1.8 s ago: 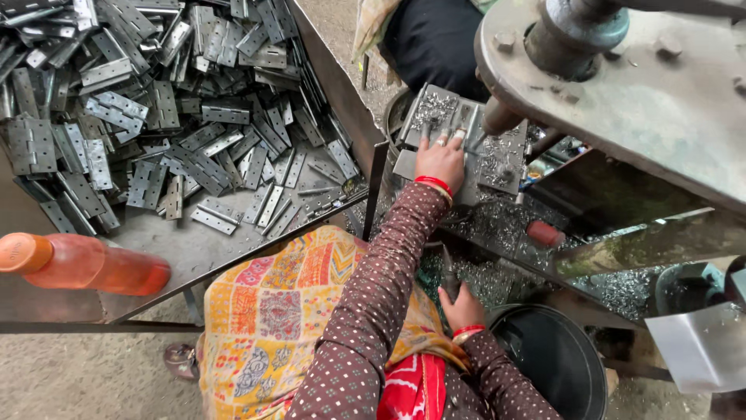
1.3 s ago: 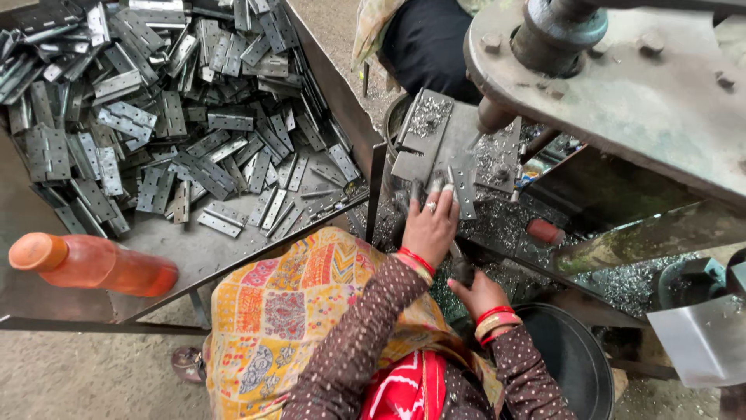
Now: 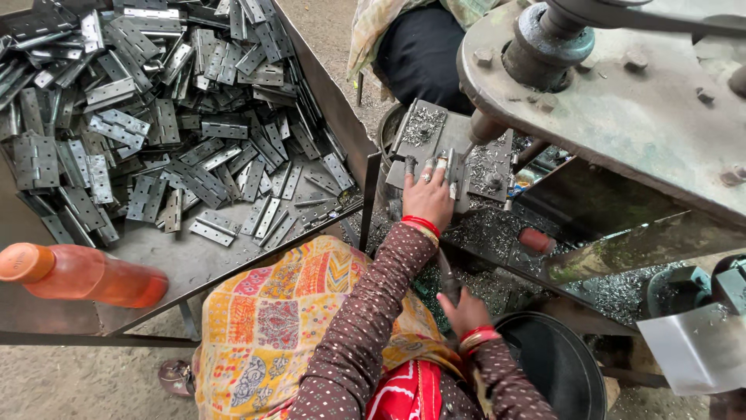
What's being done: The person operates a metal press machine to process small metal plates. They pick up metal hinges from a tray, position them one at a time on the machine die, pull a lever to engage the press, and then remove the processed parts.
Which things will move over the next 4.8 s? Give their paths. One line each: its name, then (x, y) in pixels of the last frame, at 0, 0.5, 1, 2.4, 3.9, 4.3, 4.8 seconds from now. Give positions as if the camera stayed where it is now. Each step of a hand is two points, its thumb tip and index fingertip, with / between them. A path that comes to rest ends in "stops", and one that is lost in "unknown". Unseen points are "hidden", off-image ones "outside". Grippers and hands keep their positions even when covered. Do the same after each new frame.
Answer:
steel hinge with holes: (450, 170) (450, 167) (450, 163) (459, 137) (453, 133) stops
steel hinge with holes: (261, 216) (261, 216) (261, 216) (261, 216) (327, 166) (438, 193) (446, 169)
left hand: (447, 193)/(443, 182) (445, 193)/(440, 186) (445, 188)/(443, 183) (451, 172)/(449, 176) (339, 190)/(338, 172) (458, 223)/(431, 197) (450, 182)/(440, 178)

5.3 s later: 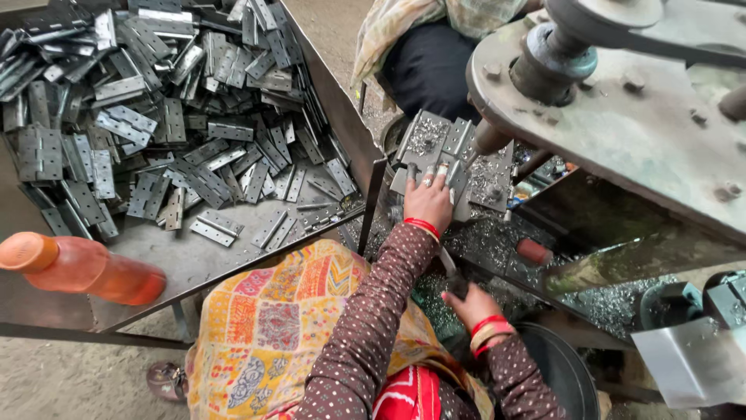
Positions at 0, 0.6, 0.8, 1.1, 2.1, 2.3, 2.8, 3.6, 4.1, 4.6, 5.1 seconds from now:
metal press lever with dark grip: (456, 281) (454, 283) (450, 288) (446, 291) (449, 290) (445, 289) (445, 292) (457, 284) stops
steel hinge with holes: (459, 138) (459, 138) (462, 134) (464, 131) (469, 119) (468, 114) hidden hidden hidden hidden hidden
steel hinge with holes: (451, 175) (454, 174) (455, 171) (456, 170) (461, 152) (459, 148) (461, 140) (460, 207) (424, 167) (445, 184) (458, 170)
left hand: (445, 194)/(443, 189) (449, 190)/(445, 185) (450, 189)/(445, 182) (449, 193)/(446, 188) (453, 178)/(452, 176) (450, 178)/(450, 177) (455, 173)/(453, 173) (456, 229)/(457, 215) (438, 170)/(437, 166) (462, 207)/(436, 186) (461, 184)/(451, 181)
right hand: (443, 294)/(463, 292) (443, 296)/(461, 295) (439, 299)/(456, 297) (438, 302)/(453, 300) (439, 300)/(460, 300) (435, 300)/(450, 300) (437, 301)/(453, 305) (445, 297)/(457, 292) (446, 295)/(459, 297) (447, 296)/(460, 293) (443, 298)/(458, 301)

